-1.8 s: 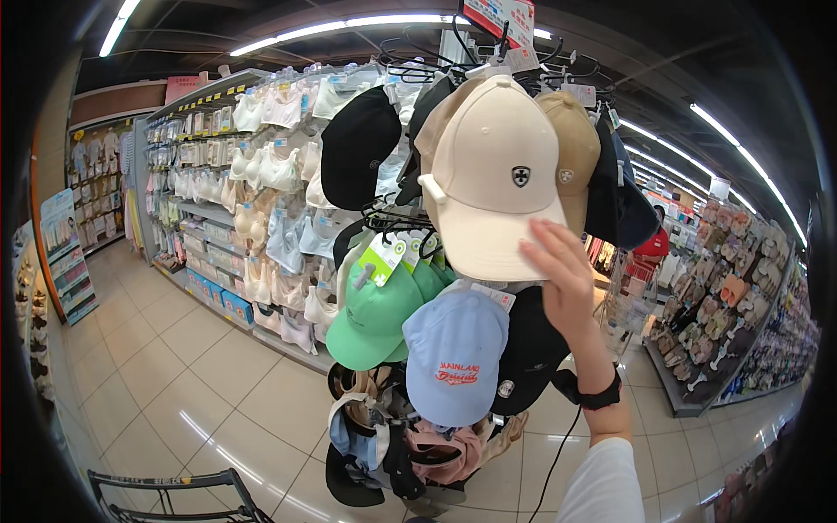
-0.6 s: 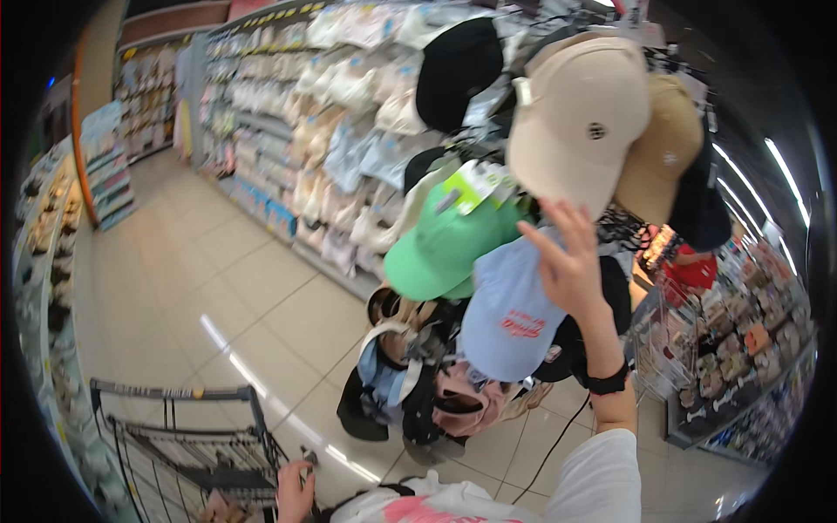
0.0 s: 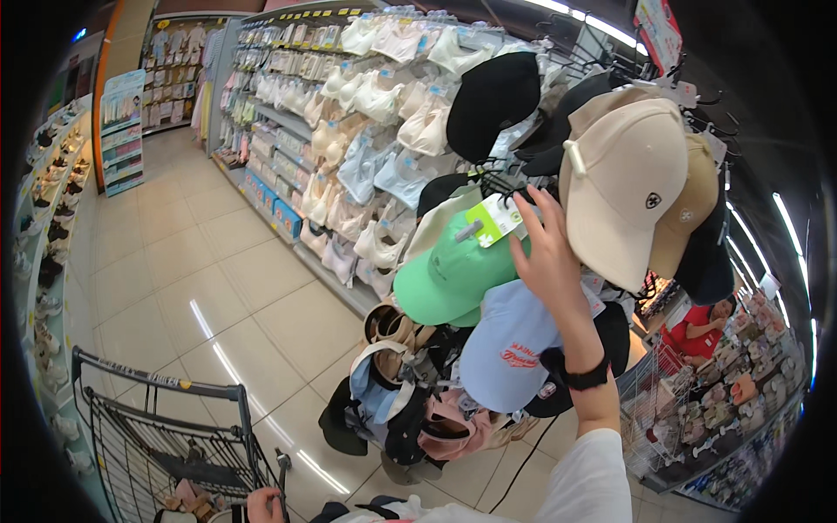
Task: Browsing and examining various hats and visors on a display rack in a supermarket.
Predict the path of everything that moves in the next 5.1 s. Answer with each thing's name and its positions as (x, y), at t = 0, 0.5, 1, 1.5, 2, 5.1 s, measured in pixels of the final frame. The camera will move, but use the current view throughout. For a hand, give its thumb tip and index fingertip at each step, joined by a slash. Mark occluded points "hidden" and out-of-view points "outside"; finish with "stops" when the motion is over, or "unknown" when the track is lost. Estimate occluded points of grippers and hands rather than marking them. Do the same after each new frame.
beige baseball cap with shield logo: (625, 183) (625, 183) (625, 183) (601, 178) (683, 239) hidden
rotating wire hat rack: (536, 222) (541, 218) (579, 244) (574, 238) (590, 220) (456, 363)
left hand: (276, 501)/(274, 492) (266, 487)/(266, 482) (340, 406)/(341, 403) (500, 246)/(521, 205) (496, 152)/(450, 113) outside
right hand: (525, 235)/(522, 205) (581, 257)/(583, 246) (689, 256)/(686, 241) (665, 79)/(661, 77) (718, 141)/(707, 128) unknown

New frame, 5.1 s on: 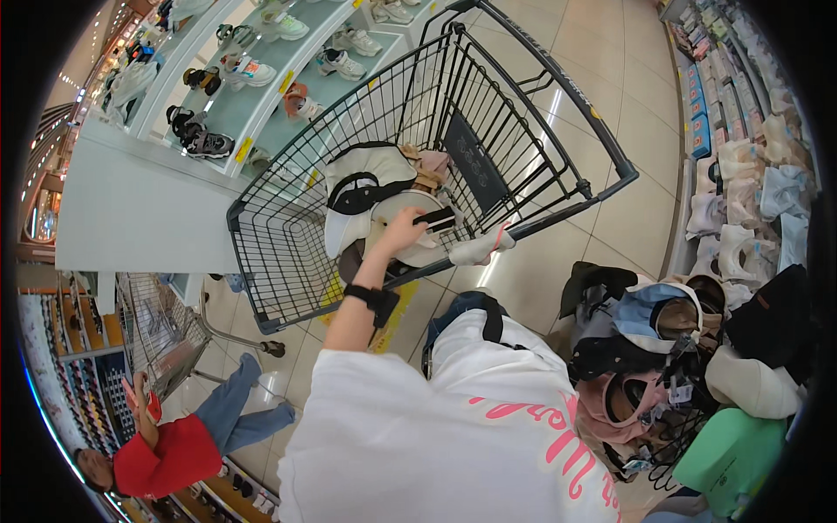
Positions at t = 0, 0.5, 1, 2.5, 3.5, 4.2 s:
black sun visor with gold emblems and cream lining: (360, 187) (368, 175) (375, 151) (661, 325) (617, 476) outside
left hand: (424, 224)/(423, 212) (385, 215)/(383, 205) (357, 159)/(357, 164) (586, 273)/(583, 287) (633, 433)/(620, 428) (551, 494)/(542, 486)

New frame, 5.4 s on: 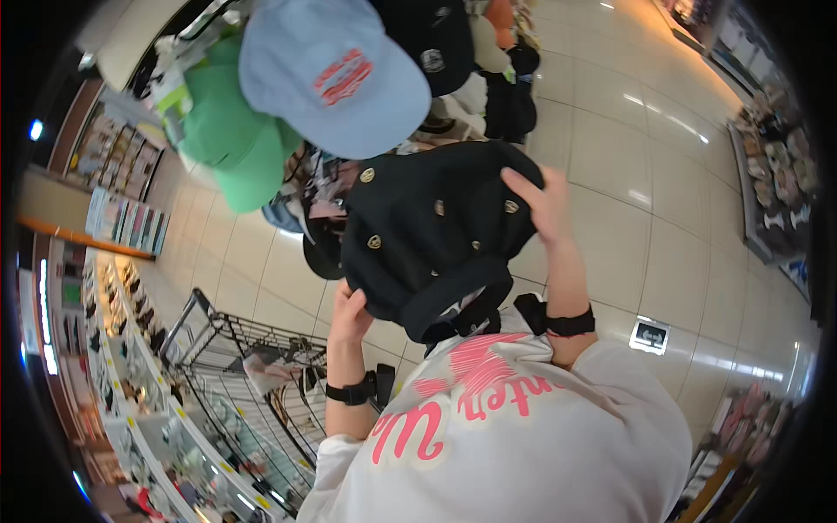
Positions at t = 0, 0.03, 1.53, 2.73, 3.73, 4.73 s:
black sun visor with gold emblems and cream lining: (438, 235) (436, 239) (456, 226) (403, 315) (406, 281) (387, 272)
left hand: (353, 287)/(371, 269) (355, 292)/(369, 271) (367, 257)/(368, 250) (364, 340)/(344, 341) (317, 275)/(329, 286) (319, 301)/(332, 280)
right hand: (500, 175)/(495, 173) (503, 177)/(499, 174) (591, 194)/(570, 175) (469, 305)/(465, 295) (451, 198)/(425, 217) (438, 216)/(418, 221)

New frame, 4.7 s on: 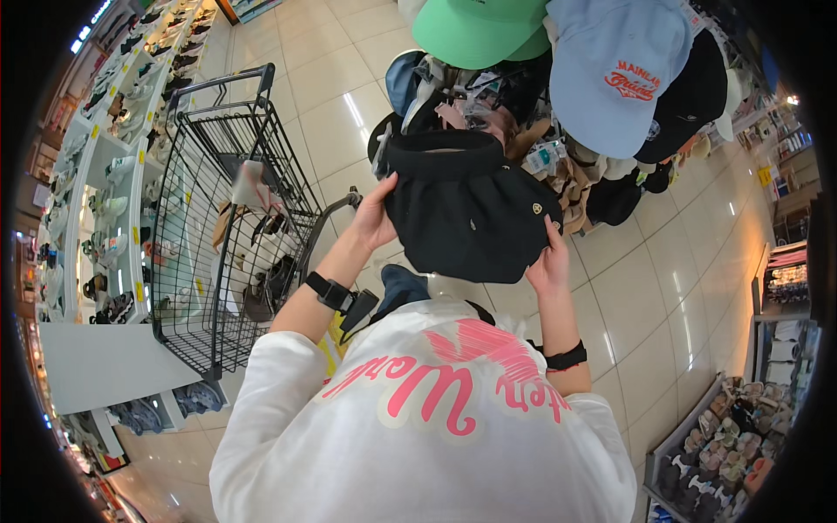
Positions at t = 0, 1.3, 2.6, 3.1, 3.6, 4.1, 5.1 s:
black sun visor with gold emblems and cream lining: (468, 212) (459, 234) (500, 262) (489, 243) (520, 242) (507, 222) (453, 192)
left hand: (390, 174)/(419, 170) (416, 195)/(425, 221) (453, 241)/(450, 236) (442, 288)/(453, 276) (481, 333)/(518, 306) (457, 305)/(478, 255) (397, 212)/(422, 191)
right hand: (545, 217)/(526, 203) (479, 226)/(485, 215) (531, 267)/(529, 254) (530, 233)/(532, 227) (571, 226)/(564, 229) (565, 219)/(555, 216) (483, 194)/(464, 186)

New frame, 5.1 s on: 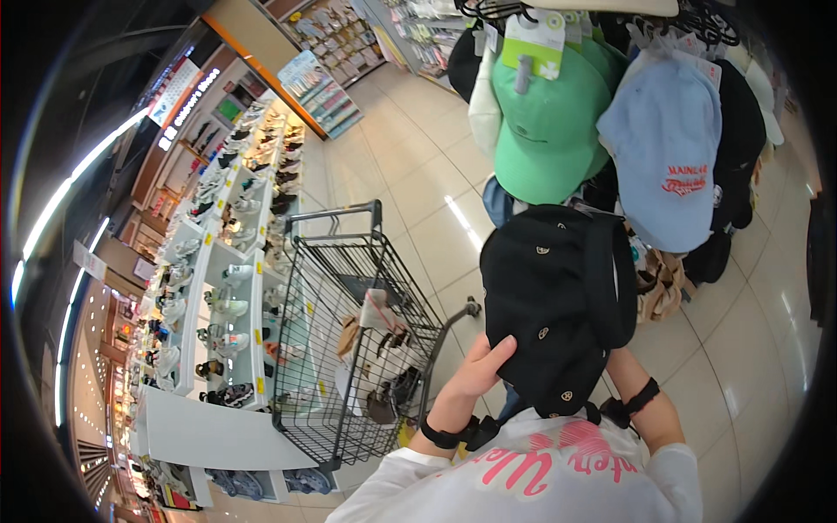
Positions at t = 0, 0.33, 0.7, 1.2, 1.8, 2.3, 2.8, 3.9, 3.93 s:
black sun visor with gold emblems and cream lining: (556, 307) (541, 311) (550, 306) (563, 336) (570, 326) (562, 321) (553, 337) (546, 294) (551, 293)
left hand: (507, 344)/(527, 321) (459, 316)/(481, 305) (469, 314)/(490, 303) (509, 354)/(513, 330) (525, 368)/(533, 365) (503, 348)/(502, 344) (479, 337)/(494, 343) (501, 290)/(489, 274) (508, 283)/(494, 267)
right hand: (584, 297)/(568, 293) (615, 280)/(602, 263) (614, 272)/(600, 271) (634, 283)/(615, 284) (644, 289)/(632, 292) (643, 288)/(631, 287) (634, 297)/(621, 300) (573, 296)/(584, 277) (581, 298)/(593, 280)

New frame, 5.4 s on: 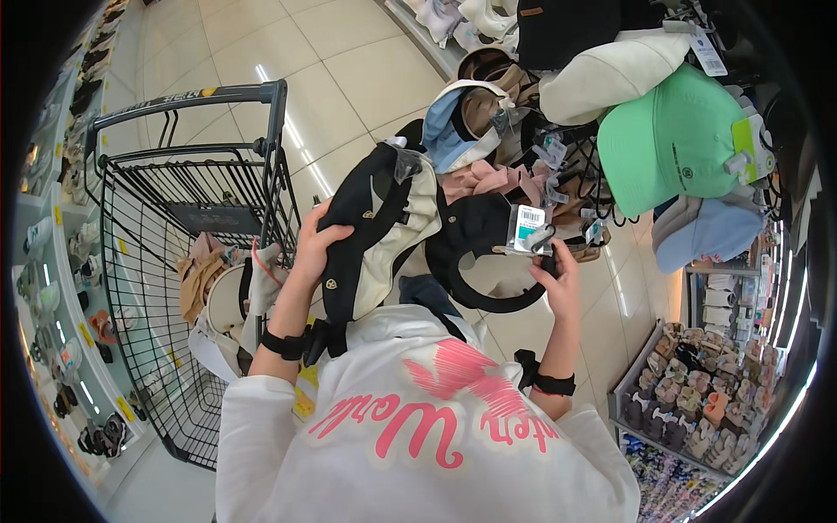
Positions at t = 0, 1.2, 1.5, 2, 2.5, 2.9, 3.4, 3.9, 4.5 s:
black sun visor with gold emblems and cream lining: (484, 251) (452, 282) (462, 265) (483, 262) (486, 283) (445, 281) (363, 264) (355, 259) (365, 256)
black sun visor with gold emblems and cream lining: (373, 229) (375, 235) (389, 211) (396, 214) (389, 227) (386, 264) (322, 257) (316, 248) (328, 241)
rotating wire hat rack: (602, 157) (602, 157) (602, 157) (602, 157) (602, 157) (602, 157) (602, 157) (594, 151) (582, 171)
left hand: (347, 230)/(352, 201) (376, 230)/(397, 206) (375, 200)/(389, 189) (383, 180)/(395, 186) (397, 199)/(414, 177) (407, 267)/(417, 262) (341, 258)/(344, 264) (325, 254)/(333, 262) (339, 243)/(344, 254)
right hand: (532, 270)/(542, 242) (531, 280)/(517, 245) (541, 272)/(534, 239) (561, 271)/(561, 241) (585, 314)/(578, 277) (525, 246)/(507, 213) (485, 190)/(487, 173) (560, 182)/(558, 178) (527, 195)/(535, 186)

